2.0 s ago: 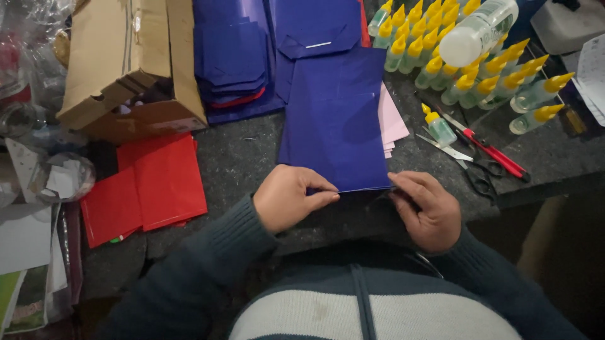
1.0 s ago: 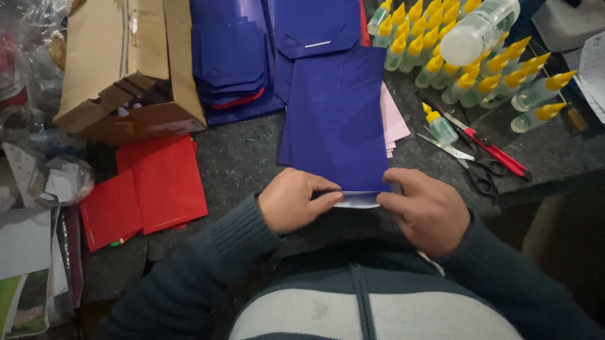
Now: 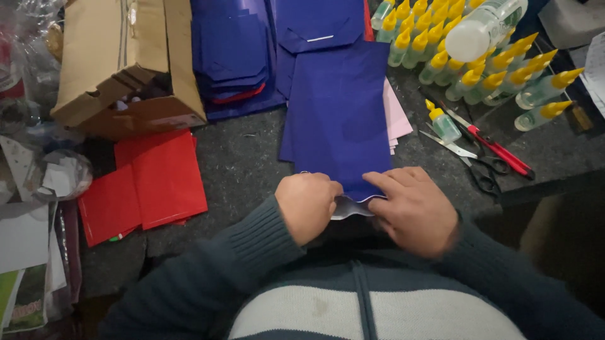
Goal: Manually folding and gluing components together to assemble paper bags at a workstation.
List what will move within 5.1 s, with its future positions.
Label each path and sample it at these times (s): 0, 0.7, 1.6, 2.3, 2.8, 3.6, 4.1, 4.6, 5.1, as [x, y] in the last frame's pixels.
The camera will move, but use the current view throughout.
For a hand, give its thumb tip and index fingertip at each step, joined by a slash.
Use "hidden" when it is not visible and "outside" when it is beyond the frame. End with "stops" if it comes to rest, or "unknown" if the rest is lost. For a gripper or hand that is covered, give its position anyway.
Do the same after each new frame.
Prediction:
left hand: [335, 202]/[336, 196] [336, 185]/[335, 185] [341, 171]/[342, 160] [360, 203]/[356, 196] [359, 209]/[358, 201] [346, 226]/[351, 218] [352, 219]/[354, 208] [346, 223]/[350, 212] [347, 225]/[350, 214]
right hand: [381, 220]/[376, 209] [381, 217]/[376, 206] [413, 195]/[414, 173] [411, 193]/[406, 183] [410, 201]/[400, 186] [406, 205]/[393, 190] [408, 203]/[393, 187] [410, 206]/[387, 189] [409, 206]/[381, 191]

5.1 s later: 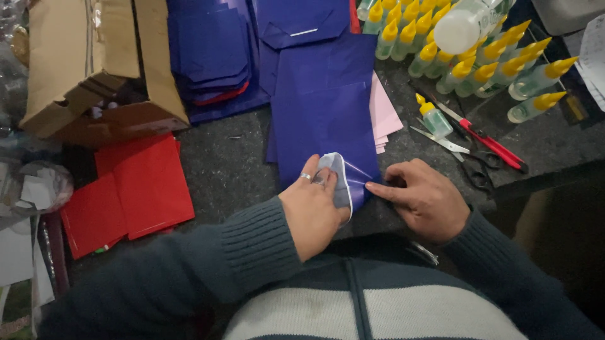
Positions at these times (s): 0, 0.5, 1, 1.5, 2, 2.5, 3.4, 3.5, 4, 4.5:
left hand: [333, 225]/[337, 213] [331, 225]/[339, 217] [325, 225]/[332, 219] [329, 229]/[327, 221] [329, 223]/[327, 212] [331, 222]/[326, 214] [256, 184]/[273, 161] [258, 194]/[274, 171] [264, 205]/[272, 175] [304, 238]/[282, 187]
right hand: [396, 202]/[367, 188] [394, 199]/[366, 188] [384, 202]/[352, 190] [385, 199]/[348, 187] [370, 183]/[340, 163] [403, 212]/[368, 190] [346, 198]/[319, 188] [341, 199]/[306, 189] [328, 206]/[322, 201] [330, 208]/[319, 200]

